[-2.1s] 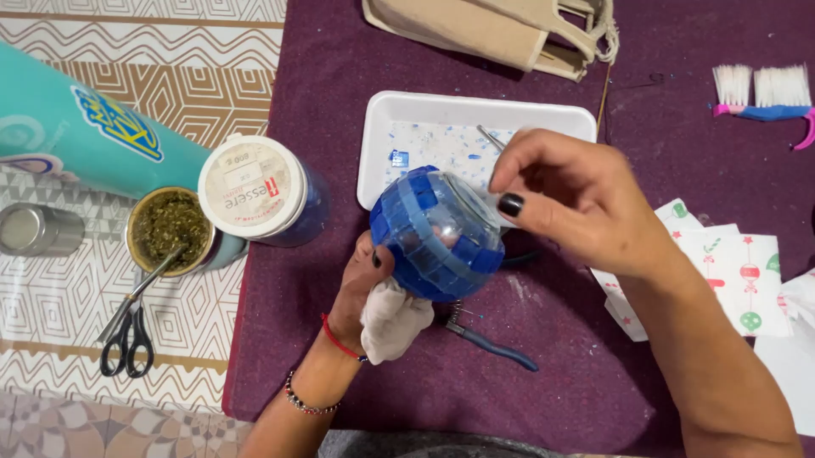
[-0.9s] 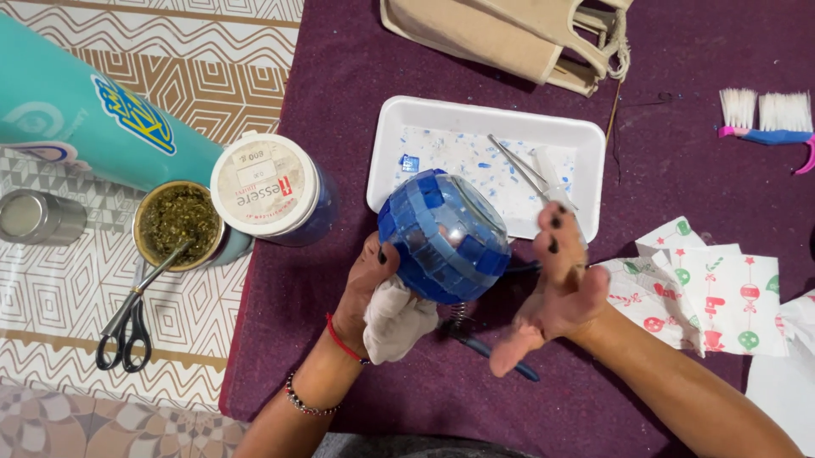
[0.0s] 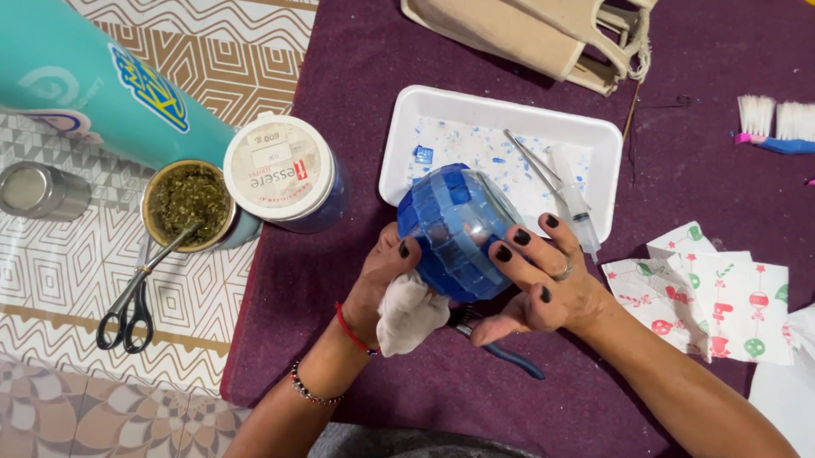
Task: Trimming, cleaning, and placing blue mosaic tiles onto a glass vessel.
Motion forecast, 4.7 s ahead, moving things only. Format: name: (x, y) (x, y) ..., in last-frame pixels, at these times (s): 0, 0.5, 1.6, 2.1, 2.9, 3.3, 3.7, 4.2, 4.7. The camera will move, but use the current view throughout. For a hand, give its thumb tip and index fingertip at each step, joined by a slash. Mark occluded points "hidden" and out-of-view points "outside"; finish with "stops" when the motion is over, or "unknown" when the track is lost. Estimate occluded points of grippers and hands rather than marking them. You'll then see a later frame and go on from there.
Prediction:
round glass vessel with blue mosaic: (461, 233) (465, 232) (461, 223) (455, 224) (453, 180) (484, 177) (494, 182) (504, 171) (495, 172)
crumpled white tissue: (410, 316) (419, 322) (439, 327) (468, 326) (450, 283) (484, 277) (483, 287) (443, 336) (383, 327)
left hand: (433, 265)/(444, 259) (455, 275)/(458, 271) (478, 287)/(474, 292) (492, 301)/(496, 279) (439, 204)/(437, 247) (498, 210)/(463, 247) (512, 240)/(509, 229) (468, 279)/(436, 209) (383, 259)/(392, 234)
right hand: (469, 343)/(526, 293) (489, 358)/(583, 288) (469, 348)/(545, 267) (481, 363)/(575, 273) (545, 211)/(580, 122) (508, 236)/(579, 123) (510, 244)/(595, 131) (510, 231)/(595, 151) (502, 233)/(512, 168)

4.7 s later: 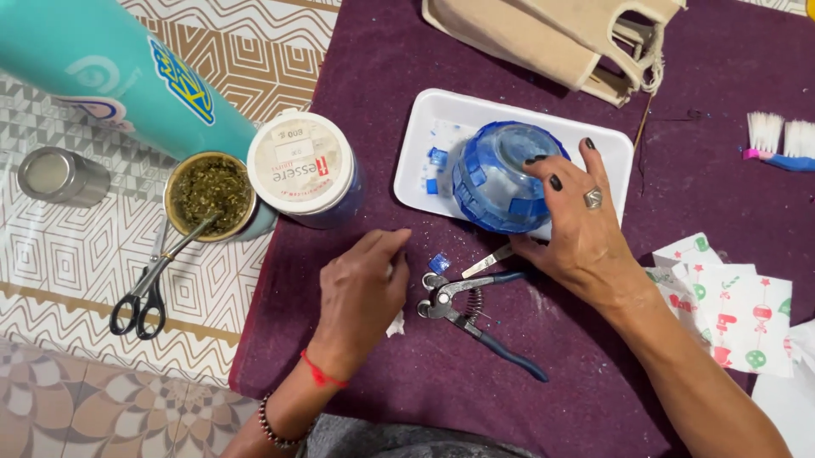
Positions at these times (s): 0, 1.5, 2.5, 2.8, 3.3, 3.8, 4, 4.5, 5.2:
crumpled white tissue: (396, 323) (392, 324) (407, 293) (412, 281) (410, 272) (412, 280) stops
blue-handled tile nippers: (474, 309) (474, 309) (474, 309) (471, 305) (475, 298) (536, 270) (497, 268) (485, 272) (482, 268)
small blue glass tile: (439, 263) (439, 260) (435, 237) (431, 227) (431, 213) (439, 223) (432, 223) stops
left hand: (399, 257)/(408, 233) (436, 262)/(429, 263) (431, 241)/(439, 227) (423, 233)/(429, 228) (429, 224)/(431, 207) (440, 230)/(437, 221) (435, 231)/(439, 217) (423, 232)/(431, 219) (424, 233)/(430, 222)
right hand: (515, 236)/(530, 174) (538, 214)/(511, 200) (529, 277)/(544, 244) (507, 391)/(505, 290) (516, 348)/(515, 256) (562, 344)/(542, 322) (517, 335)/(504, 323) (508, 333)/(478, 311) (509, 334)/(489, 324)

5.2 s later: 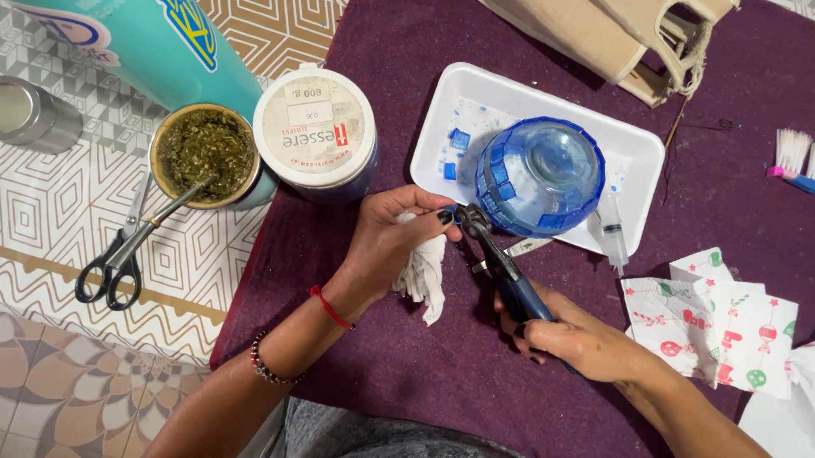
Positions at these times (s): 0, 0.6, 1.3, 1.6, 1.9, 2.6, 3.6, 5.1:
right hand: (524, 336)/(501, 323) (514, 337)/(499, 322) (520, 336)/(486, 315) (519, 338)/(485, 316) (520, 347)/(486, 321) (515, 345)/(492, 330) (514, 345)/(484, 324) (517, 348)/(481, 322)

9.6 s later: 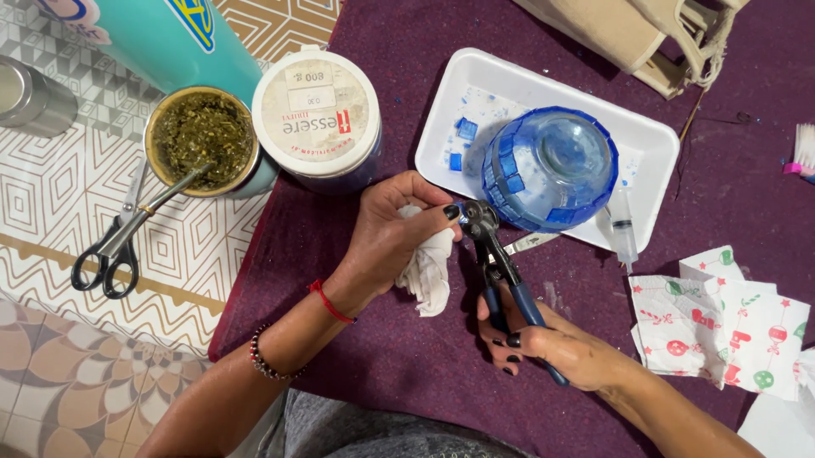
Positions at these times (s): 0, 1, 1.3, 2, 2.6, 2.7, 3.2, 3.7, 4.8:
left hand: (455, 213)/(447, 209) (458, 214)/(453, 211) (459, 215)/(452, 210) (456, 214)/(453, 211) (455, 213)/(451, 210) (454, 215)/(451, 212) (458, 213)/(457, 208) (458, 214)/(455, 211) (463, 217)/(458, 195)
right hand: (518, 341)/(477, 314) (520, 342)/(480, 317) (515, 342)/(481, 320) (518, 337)/(476, 318) (514, 339)/(491, 323) (515, 339)/(492, 324) (519, 345)/(478, 316) (512, 350)/(477, 322) (522, 334)/(479, 313)

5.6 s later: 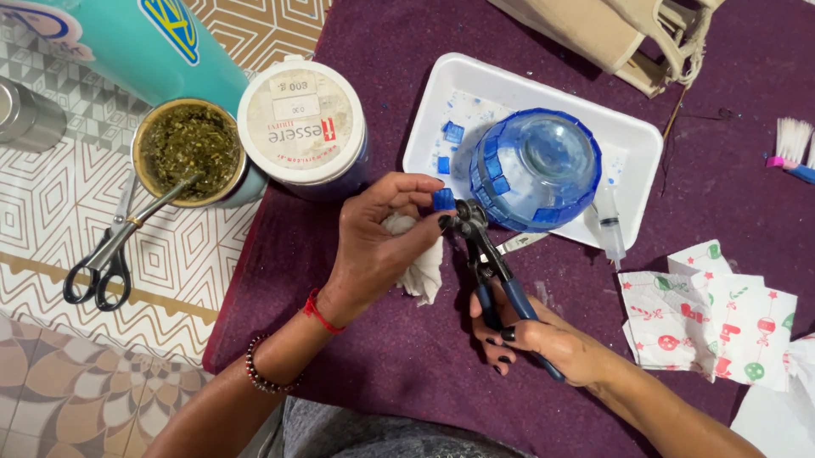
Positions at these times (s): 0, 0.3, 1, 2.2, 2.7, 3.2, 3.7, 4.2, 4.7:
crumpled white tissue: (420, 267) (421, 268) (421, 267) (414, 263) (446, 277) (484, 265) (502, 261) hidden hidden
blue-handled tile nippers: (489, 261) (490, 258) (491, 257) (480, 282) (462, 304) stops
small blue glass tile: (443, 200) (443, 200) (443, 201) (436, 196) (475, 216) (497, 213) (517, 210) (537, 207) (541, 212)
left hand: (448, 217)/(439, 189) (448, 218)/(441, 191) (443, 213)/(439, 194) (434, 202)/(434, 195) (471, 220)/(490, 212) (516, 216)/(526, 215) (527, 210)/(542, 210) (509, 212)/(537, 208) (531, 221)/(544, 195)
right hand: (510, 339)/(473, 318) (507, 333)/(471, 313) (511, 340)/(473, 313) (496, 343)/(517, 307) (472, 357)/(503, 262) (467, 359)/(501, 272) stops

